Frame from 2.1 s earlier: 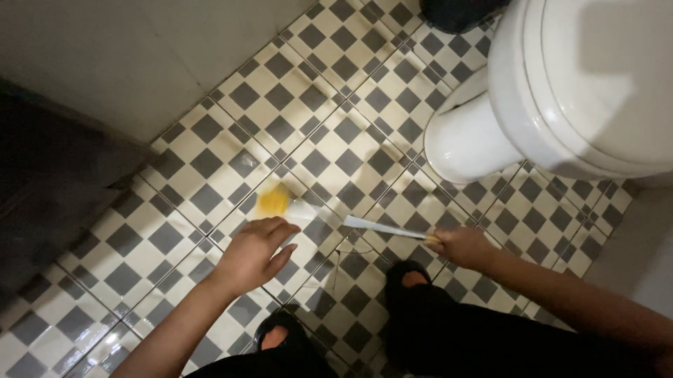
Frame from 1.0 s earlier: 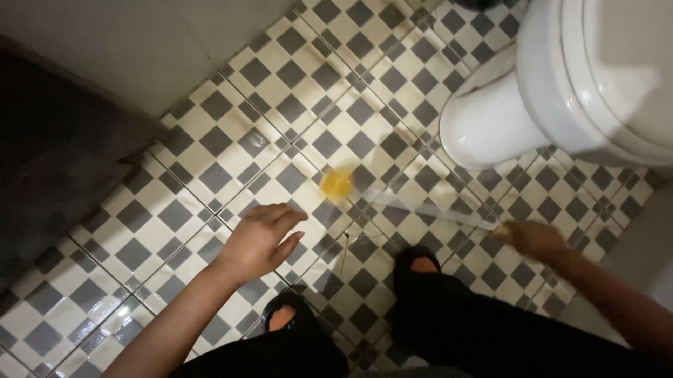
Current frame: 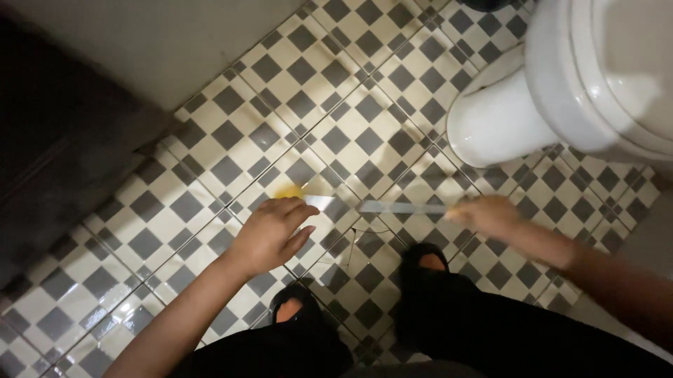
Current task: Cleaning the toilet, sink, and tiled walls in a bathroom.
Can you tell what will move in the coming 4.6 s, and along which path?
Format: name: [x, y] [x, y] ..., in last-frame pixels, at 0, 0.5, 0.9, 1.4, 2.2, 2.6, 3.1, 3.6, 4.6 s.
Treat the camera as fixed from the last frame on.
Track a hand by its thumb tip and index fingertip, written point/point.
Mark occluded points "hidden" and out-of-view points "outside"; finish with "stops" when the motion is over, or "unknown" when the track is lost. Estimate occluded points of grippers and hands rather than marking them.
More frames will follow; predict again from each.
long-handled yellow scrub brush: [373, 207] [339, 218] [364, 135] [357, 113] [348, 111] [336, 190] [348, 164] [390, 105] [422, 68]
left hand: [310, 231]/[315, 212] [295, 234]/[300, 215] [293, 233]/[296, 214] [285, 228]/[287, 210] [326, 184]/[341, 159] [337, 192]/[346, 146] [373, 184]/[384, 136] [395, 186]/[410, 138] [411, 144]/[423, 97]
right hand: [452, 217]/[462, 218] [416, 209]/[423, 206] [425, 175]/[433, 185] [409, 155]/[423, 169] [412, 139]/[417, 145] [397, 179]/[406, 179] [404, 177]/[414, 185] [424, 159]/[419, 154] [430, 127]/[432, 139]

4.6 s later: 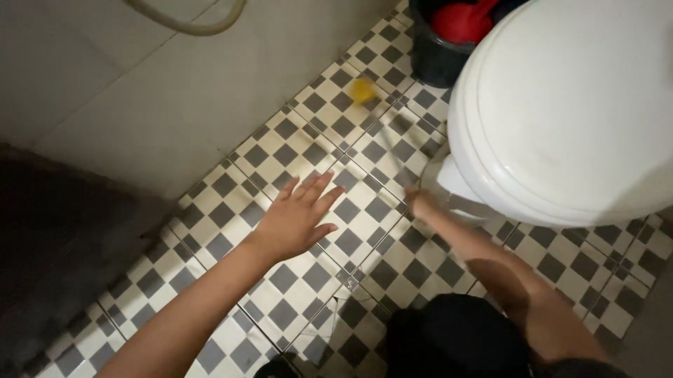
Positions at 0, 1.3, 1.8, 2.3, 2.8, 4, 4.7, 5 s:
long-handled yellow scrub brush: [388, 146] [370, 154] [367, 171] [366, 189] [355, 232] [435, 213] [386, 274] [447, 232]
left hand: [335, 230]/[342, 190] [282, 229]/[292, 192] [272, 252]/[285, 213] [260, 269]/[273, 231] [267, 260]/[282, 226] [275, 260]/[292, 230] [276, 262]/[292, 231] [278, 266]/[293, 235]
right hand: [403, 196]/[408, 206] [405, 196]/[412, 212] [409, 204]/[427, 222] [412, 227]/[425, 239] [413, 263]/[432, 273] [462, 274]/[477, 302] [447, 326]/[471, 342] [477, 306]/[490, 321]

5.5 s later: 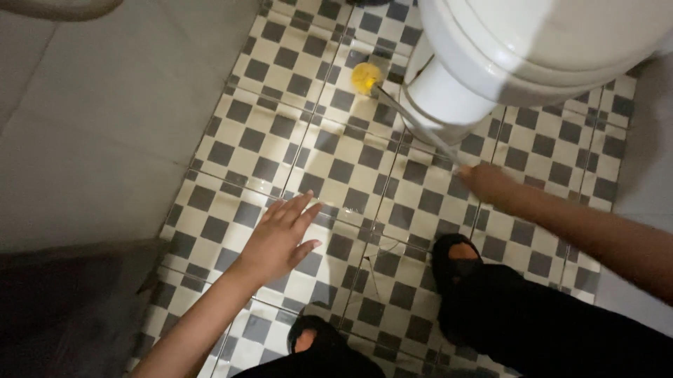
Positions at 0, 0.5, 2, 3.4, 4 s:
long-handled yellow scrub brush: [415, 125] [355, 111] [395, 127] [367, 88] [386, 69]
left hand: [317, 242]/[318, 204] [310, 241]/[310, 201] [309, 230]/[308, 191] [284, 238]/[281, 199] [280, 239]/[276, 200]
right hand: [455, 179]/[473, 193] [386, 169]/[387, 174] [411, 188]/[419, 206] [397, 132]/[404, 146] [389, 118]/[393, 132]

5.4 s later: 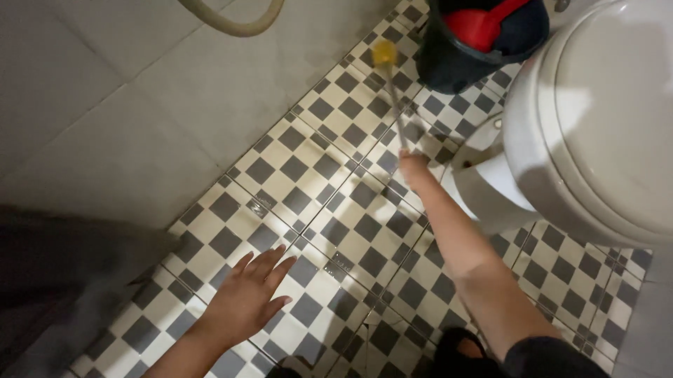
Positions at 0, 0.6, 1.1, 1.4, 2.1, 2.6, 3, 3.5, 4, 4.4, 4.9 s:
long-handled yellow scrub brush: [395, 105] [358, 168] [368, 214] [421, 183] [363, 269] [374, 232] [445, 209] [447, 166] [461, 188] [458, 190] [435, 193]
left hand: [288, 296]/[293, 255] [293, 307]/[303, 262] [302, 320]/[308, 273] [284, 324]/[288, 277] [288, 330]/[294, 288] [291, 324]/[299, 279] [305, 309]/[313, 269] [322, 287]/[333, 249] [317, 278]/[329, 243] stops
right hand: [399, 150]/[403, 169] [400, 215]/[413, 233] [432, 248]/[456, 262] [457, 233]/[465, 250] [442, 291]/[465, 304] [439, 277]/[448, 291] [478, 281]/[490, 291] [460, 222]/[459, 223] [464, 211]/[462, 213] [463, 209]/[462, 210] [426, 230]/[413, 241]

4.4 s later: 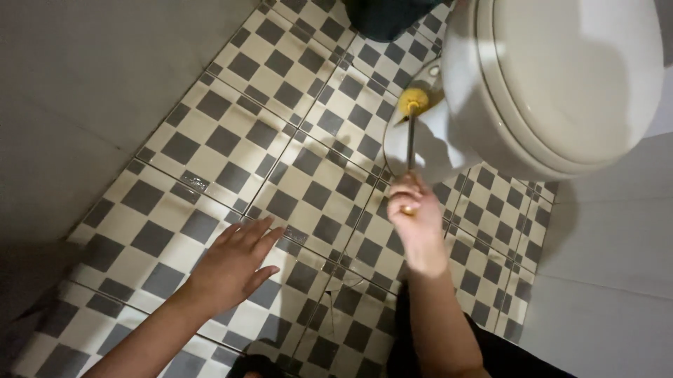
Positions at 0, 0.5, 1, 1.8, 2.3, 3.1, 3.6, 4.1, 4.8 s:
long-handled yellow scrub brush: [411, 147] [386, 152] [372, 163] [370, 127] [333, 134] [356, 230] [394, 235] [375, 262] [420, 253]
left hand: [275, 267]/[281, 225] [278, 263]/[284, 222] [295, 244]/[302, 207] [346, 220]/[354, 180] [299, 234]/[299, 191] [336, 288]/[344, 237] [375, 312]/[398, 269] [400, 334]/[426, 298] [404, 338]/[435, 303]
right hand: [417, 165]/[417, 167] [382, 192]/[370, 204] [362, 214]/[350, 229] [359, 199]/[361, 193] [332, 210]/[333, 215] [415, 273]/[434, 282] [443, 292]/[451, 294] [436, 306]/[443, 306] [454, 320]/[456, 329]

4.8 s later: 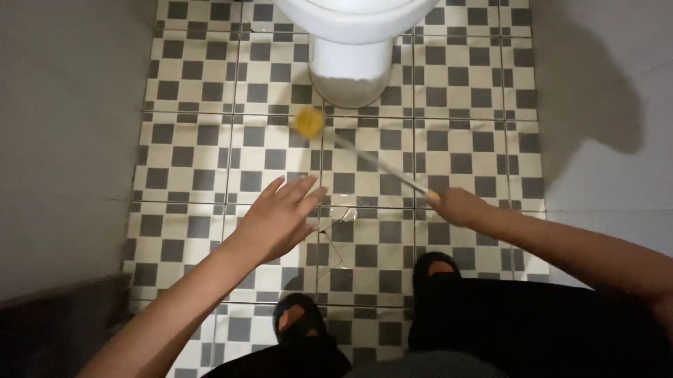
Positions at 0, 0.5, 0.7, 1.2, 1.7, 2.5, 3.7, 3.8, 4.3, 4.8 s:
long-handled yellow scrub brush: [370, 160] [388, 189] [401, 212] [397, 226] [409, 195] [503, 77] [444, 25] [442, 22] [433, 46] [479, 104]
left hand: [311, 229]/[323, 189] [327, 222]/[340, 185] [345, 223]/[360, 188] [357, 227]/[376, 193] [355, 224]/[374, 191] [423, 187]/[425, 149] [423, 180]/[420, 145] [425, 176]/[421, 142] [423, 175]/[416, 143] [413, 184]/[406, 151]
right hand: [425, 202]/[438, 210] [451, 233]/[465, 238] [473, 240]/[490, 244] [469, 245]/[484, 252] [482, 225]/[500, 238] [518, 139]/[521, 148] [467, 70]/[471, 70] [459, 70]/[463, 71] [461, 102]/[464, 100] [511, 165]/[516, 177]

